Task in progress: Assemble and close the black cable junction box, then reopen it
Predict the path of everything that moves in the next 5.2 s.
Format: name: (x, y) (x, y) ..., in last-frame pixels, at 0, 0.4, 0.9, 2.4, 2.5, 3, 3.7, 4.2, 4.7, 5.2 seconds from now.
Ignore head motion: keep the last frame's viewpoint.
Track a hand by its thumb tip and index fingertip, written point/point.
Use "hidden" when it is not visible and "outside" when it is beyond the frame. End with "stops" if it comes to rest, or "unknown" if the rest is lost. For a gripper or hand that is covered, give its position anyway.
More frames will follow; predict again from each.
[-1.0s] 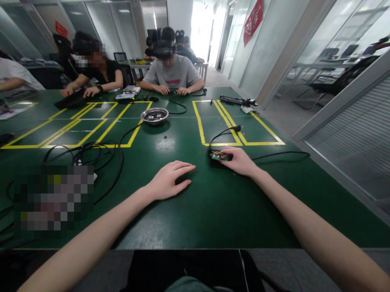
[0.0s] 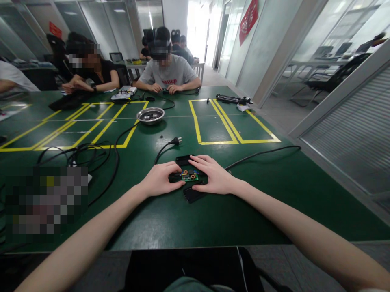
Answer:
circuit board with attached black power cable: (190, 176) (189, 175) (188, 174) (191, 172) (191, 173) (190, 172) (191, 173) (191, 172) (190, 168) (192, 184)
left hand: (183, 182)/(180, 177) (183, 178)/(181, 174) (181, 179)/(183, 172) (184, 177)/(185, 172) (184, 178)/(185, 172) (184, 176)/(185, 171) (184, 177)/(184, 171) (183, 176)/(183, 171) (177, 171)/(176, 170) (174, 184)/(174, 183)
right hand: (193, 188)/(186, 162) (192, 183)/(186, 170) (193, 180)/(190, 171) (200, 177)/(194, 169) (199, 177)/(194, 169) (198, 175)/(193, 169) (197, 181)/(188, 164) (197, 177)/(189, 162) (206, 168)/(205, 169) (209, 181)/(210, 183)

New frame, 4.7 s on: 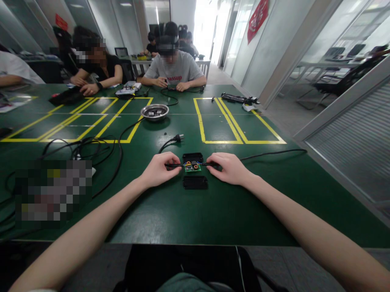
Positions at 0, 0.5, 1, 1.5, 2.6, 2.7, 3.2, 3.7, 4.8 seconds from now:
circuit board with attached black power cable: (193, 166) (195, 182) (193, 176) (194, 176) stops
black junction box cover shell: (193, 157) (193, 157) (193, 157) (193, 157) (193, 157) (193, 157) (195, 162) (194, 163) (196, 171)
left hand: (180, 168)/(179, 167) (177, 181)/(177, 180) (177, 177)/(176, 177) (182, 175)/(182, 178) (183, 170)/(183, 174) (186, 167)/(185, 165) (188, 180)/(190, 165) (188, 179)/(192, 157) (188, 180)/(189, 170)
right hand: (209, 167)/(208, 168) (212, 180)/(213, 182) (206, 172)/(212, 178) (201, 170)/(208, 177) (202, 165)/(208, 170) (203, 162)/(203, 162) (205, 162)/(200, 162) (203, 164)/(197, 160) (203, 179)/(199, 171)

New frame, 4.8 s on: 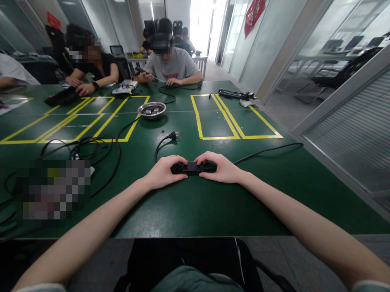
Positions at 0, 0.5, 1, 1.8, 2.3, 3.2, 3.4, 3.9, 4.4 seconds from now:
black junction box base shell: (193, 173) (195, 172) (195, 172) (195, 170) (194, 170) (194, 170) (193, 168) (189, 166) (196, 169)
black junction box cover shell: (193, 166) (195, 165) (195, 165) (195, 166) (194, 175) (194, 175) (194, 173) (190, 170) (197, 173)
left hand: (186, 176)/(187, 166) (187, 174)/(186, 167) (186, 173)/(188, 166) (191, 175)/(191, 167) (193, 177)/(190, 167) (192, 168)/(188, 173) stops
right hand: (201, 175)/(197, 167) (201, 176)/(194, 165) (202, 172)/(190, 165) (199, 173)/(190, 167) (195, 175)/(192, 167) (199, 175)/(190, 166) (197, 170)/(190, 162) (193, 171)/(191, 164) (194, 177)/(183, 162)

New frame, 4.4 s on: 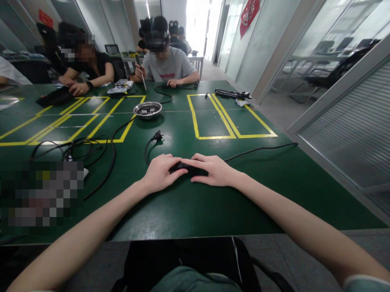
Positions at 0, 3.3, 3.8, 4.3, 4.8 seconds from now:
circuit board with attached black power cable: (191, 170) (263, 133) (267, 133) (251, 135) (192, 182)
black junction box base shell: (193, 169) (252, 135) (254, 139) (242, 139) (192, 195)
black junction box cover shell: (193, 174) (256, 130) (249, 133) (242, 134) (177, 179)
left hand: (187, 171)/(183, 166) (186, 174)/(190, 170) (185, 174)/(189, 172) (185, 174)/(189, 172) (190, 189)/(189, 173)
right hand: (190, 177)/(179, 162) (250, 133)/(260, 134) (255, 135)/(262, 132) (242, 139)/(247, 135) (196, 188)/(186, 178)

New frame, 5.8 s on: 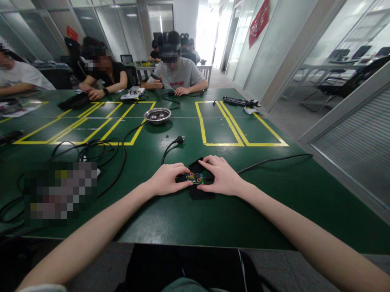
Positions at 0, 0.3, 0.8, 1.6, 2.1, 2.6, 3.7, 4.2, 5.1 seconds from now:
circuit board with attached black power cable: (196, 178) (195, 179) (194, 176) (194, 176) (195, 176) (195, 175) (194, 175) (195, 176) (197, 186)
left hand: (191, 183)/(189, 177) (191, 183)/(188, 179) (191, 180)/(188, 175) (190, 181)/(189, 174) (189, 181)/(188, 174) (190, 179)/(189, 173) (188, 178)/(187, 173) (186, 177)/(186, 175) (180, 186)/(179, 186)
right hand: (197, 188)/(195, 165) (198, 188)/(192, 170) (194, 187)/(192, 170) (198, 181)/(198, 171) (203, 179)/(202, 174) (205, 181)/(201, 173) (198, 183)/(204, 177) (210, 177)/(209, 173) (213, 184)/(216, 184)

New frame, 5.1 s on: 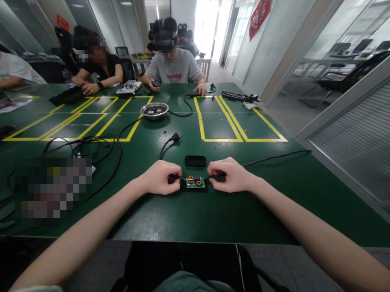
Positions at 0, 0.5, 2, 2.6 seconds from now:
black junction box base shell: (196, 189) (196, 189) (196, 180) (196, 181)
left hand: (177, 182)/(176, 183) (178, 181)/(177, 183) (184, 175)/(182, 180) (185, 174)/(182, 179)
right hand: (211, 181)/(214, 180) (211, 180)/(214, 179) (207, 172)/(209, 177) (205, 174)/(213, 178)

